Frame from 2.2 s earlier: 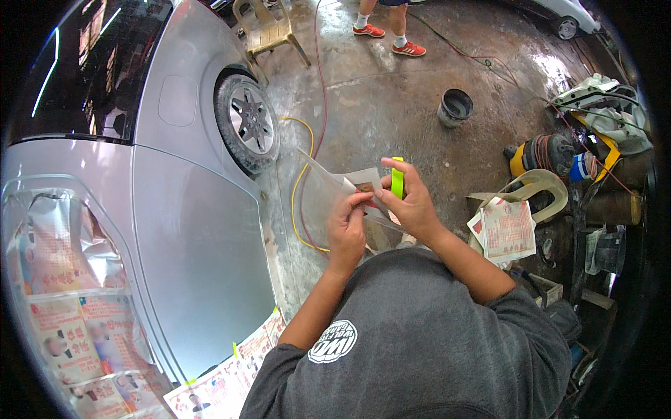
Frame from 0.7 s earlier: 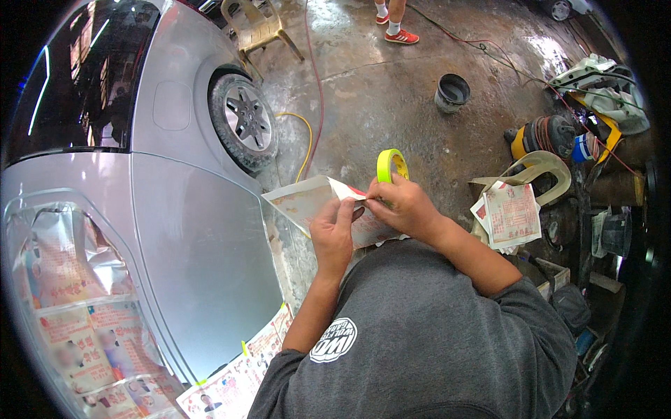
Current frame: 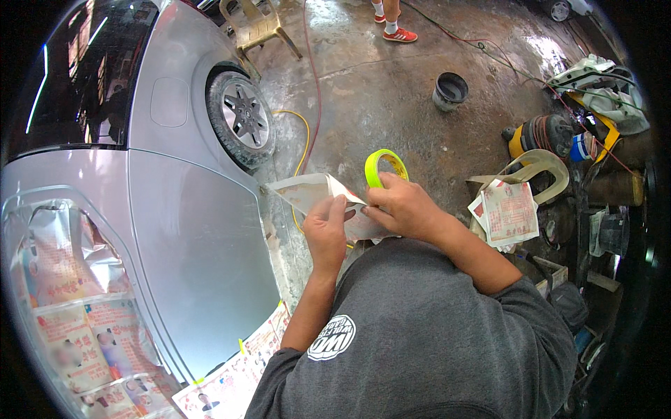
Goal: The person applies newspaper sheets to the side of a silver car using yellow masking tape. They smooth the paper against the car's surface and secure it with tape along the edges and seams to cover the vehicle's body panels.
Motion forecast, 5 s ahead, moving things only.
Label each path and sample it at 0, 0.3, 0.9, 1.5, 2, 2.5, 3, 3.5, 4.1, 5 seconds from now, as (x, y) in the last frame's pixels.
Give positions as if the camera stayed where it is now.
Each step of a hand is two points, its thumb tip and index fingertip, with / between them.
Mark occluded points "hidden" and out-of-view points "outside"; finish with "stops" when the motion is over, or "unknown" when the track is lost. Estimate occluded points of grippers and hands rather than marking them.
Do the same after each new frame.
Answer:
large newspaper sheet with floral print: (318, 194) (320, 194) (326, 188) (328, 184) (324, 190) (322, 193) (318, 196) (318, 195) (321, 196) (338, 188)
left hand: (340, 198)/(349, 197) (350, 205)/(355, 206) (362, 210)/(360, 205) (365, 210)/(361, 206) (367, 211)/(362, 206) (364, 210)/(360, 204) (362, 208)/(360, 203) (358, 205)/(357, 203) (357, 208)/(357, 206) (348, 198)/(354, 203)
right hand: (371, 208)/(376, 201) (369, 209)/(368, 202) (370, 208)/(371, 199) (371, 203)/(373, 199) (372, 205)/(372, 198) (373, 204)/(369, 197) (372, 203)/(368, 196) (372, 209)/(368, 198) (372, 208)/(370, 200) (377, 178)/(372, 173)

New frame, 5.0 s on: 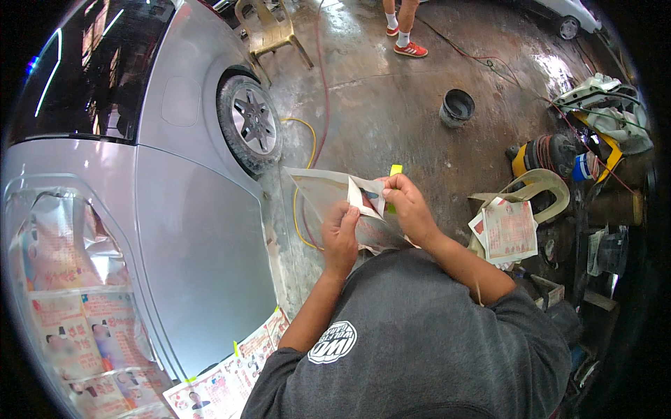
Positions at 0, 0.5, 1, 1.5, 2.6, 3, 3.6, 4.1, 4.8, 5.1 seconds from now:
yellow masking tape roll: (395, 174) (389, 170) (451, 93) (519, 4) hidden hidden hidden hidden outside (167, 23)
large newspaper sheet with floral print: (344, 200) (333, 180) (326, 175) (329, 214) (471, 230) (433, 302) (490, 189) (470, 140) (276, 65) (187, 104)
folded newspaper: hidden hidden hidden hidden hidden hidden hidden hidden (312, 161) (252, 157)
left hand: (353, 210)/(358, 215) (356, 196)/(346, 183) (284, 222)/(279, 215) (148, 284)/(149, 271) (195, 217)/(188, 194) (323, 297)/(248, 264) (356, 252)/(349, 211) (377, 237)/(388, 232) (371, 211)/(390, 200) (258, 195)/(269, 185)
right hand: (382, 192)/(377, 187) (370, 193)/(372, 186) (385, 113)/(382, 108) (532, 19)/(516, 7) unknown

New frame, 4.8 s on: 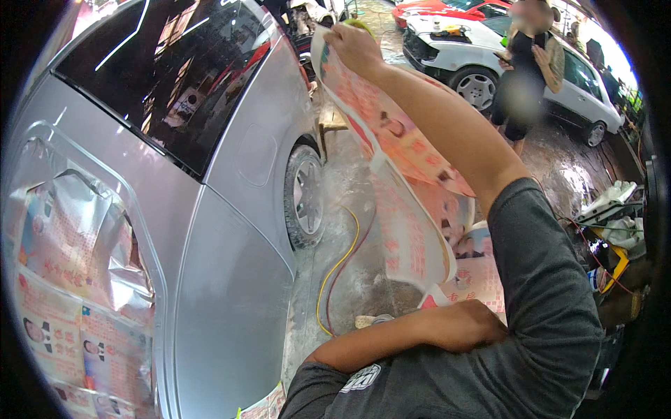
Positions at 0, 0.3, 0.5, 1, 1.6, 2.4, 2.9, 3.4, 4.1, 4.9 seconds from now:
yellow masking tape roll: (356, 27) (316, 79) (321, 142) (275, 161) (237, 133) (263, 190) (254, 234) (253, 233) (126, 115) (123, 114)
large newspaper sheet with floral print: (404, 183) (311, 188) (316, 226) (293, 238) (257, 221) (170, 254) (121, 241) (106, 249) (99, 228) (96, 227)
folded newspaper: (438, 299) (403, 290) (397, 280) (374, 228) (301, 166) (323, 224) (331, 245) (327, 245) (230, 197) (218, 206)
left hand: (483, 347)/(494, 339) (410, 329)/(424, 323) (396, 316)/(408, 298) (261, 243)/(250, 240) (277, 297)/(265, 295) (57, 254)/(46, 252) (87, 121)/(83, 104) (85, 130)/(83, 121) (100, 118)/(99, 110) (108, 123)/(105, 115)
right hand: (329, 35)/(337, 37) (291, 97)/(300, 94) (300, 164)/(304, 161) (274, 192)/(268, 185) (246, 153)/(241, 149) (247, 183)/(245, 184) (238, 227)/(237, 231) (236, 226)/(238, 229) (128, 134)/(122, 119) (137, 125)/(125, 121)

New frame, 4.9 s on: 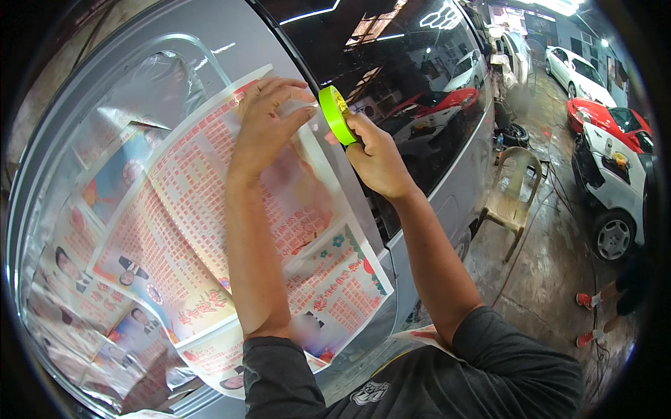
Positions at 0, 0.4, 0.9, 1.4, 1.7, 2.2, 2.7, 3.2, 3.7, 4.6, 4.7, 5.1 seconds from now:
yellow masking tape roll: (337, 115) (314, 126) (340, 107) (342, 104) (342, 103) (342, 103) (338, 105) (335, 112) (328, 177) hidden hidden hidden
large newspaper sheet with floral print: (225, 251) (224, 249) (227, 247) (278, 241) (276, 242) (247, 241) (243, 248) (241, 246) (238, 248) (257, 249) (256, 247) (263, 252)
folded newspaper: (421, 335) (416, 330) (420, 326) (426, 327) (427, 331) (423, 328) (423, 325) (426, 325) (454, 323) (431, 322) stops
left hand: (307, 113)/(307, 99) (304, 114)/(307, 97) (306, 113)/(305, 99) (302, 116)/(299, 106) (300, 116)/(298, 107) (304, 116)/(302, 109) (299, 116)/(297, 114) (303, 110)/(301, 102) (281, 97)/(278, 96) (266, 65)/(262, 65) (266, 65)/(261, 65) (270, 88)/(270, 77)
right hand: (352, 144)/(337, 127) (318, 162)/(311, 141) (327, 135)/(330, 118) (319, 126)/(326, 123) (318, 127)/(325, 122) (321, 127)/(326, 122) (322, 129)/(327, 122) (316, 136)/(327, 124) (324, 218)/(319, 179) (326, 165)/(313, 143) stops

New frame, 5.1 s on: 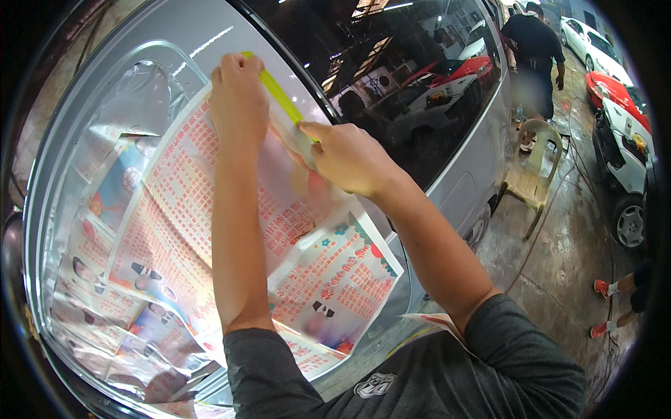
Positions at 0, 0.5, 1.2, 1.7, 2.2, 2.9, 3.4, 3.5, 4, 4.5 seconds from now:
yellow masking tape roll: hidden (360, 188) hidden hidden (409, 286) (405, 288) (410, 286) (414, 295) (437, 296) (435, 285)
large newspaper sheet with floral print: (264, 246) (272, 251) (287, 260) (265, 246) (262, 248) (267, 245) (300, 254) (304, 260) (292, 252) (289, 257)
folded newspaper: (436, 322) (461, 329) (484, 359) (482, 363) (477, 362) (468, 363) (477, 359) (483, 361) (518, 367) (514, 366)
left hand: (258, 76)/(257, 64) (303, 158)/(300, 122) (320, 179)/(306, 136) (380, 288)/(380, 256) (386, 306)/(390, 277) (391, 302)/(395, 272) (342, 191)/(333, 149) (342, 185)/(333, 142) (410, 268)/(413, 266) (414, 265)/(409, 264)
right hand: (320, 149)/(306, 131) (354, 190)/(352, 172) (429, 290)/(428, 297) (417, 285)/(422, 297) (405, 276)/(411, 293) (398, 273)/(405, 289) (406, 278)/(410, 291) (412, 286)/(413, 297) (436, 305)/(432, 307) (436, 300)/(433, 296)

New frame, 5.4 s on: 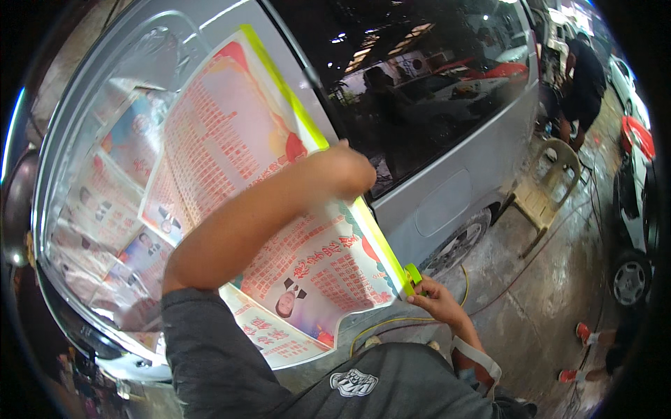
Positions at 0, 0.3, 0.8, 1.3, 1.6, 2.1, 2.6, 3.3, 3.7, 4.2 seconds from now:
yellow masking tape roll: (412, 277) (429, 278) (447, 201) (258, 286) (181, 345) (156, 383) (140, 382) (123, 375) (117, 367) (121, 359)
large newspaper sheet with floral print: (270, 225) (273, 253) (251, 350) (236, 394) (214, 407) outside outside (156, 410) (142, 405) (106, 379)
folded newspaper: (475, 366) (489, 357) (465, 334) (324, 375) (237, 398) (187, 398) (159, 389) (136, 400) (128, 397) (128, 396)
left hand: (346, 199)/(353, 193) (345, 201)/(348, 197) (306, 340)/(299, 321) (258, 405)/(258, 402) outside outside outside outside outside (89, 393)/(88, 392)
right hand: (408, 300)/(415, 300) (430, 302)/(435, 298) (439, 230)/(440, 226) (274, 311)/(266, 308) (197, 361)/(192, 360) (169, 397)/(167, 395) (147, 392)/(147, 391) (128, 386)/(128, 384) (121, 379)/(121, 376) (123, 368)/(125, 367)

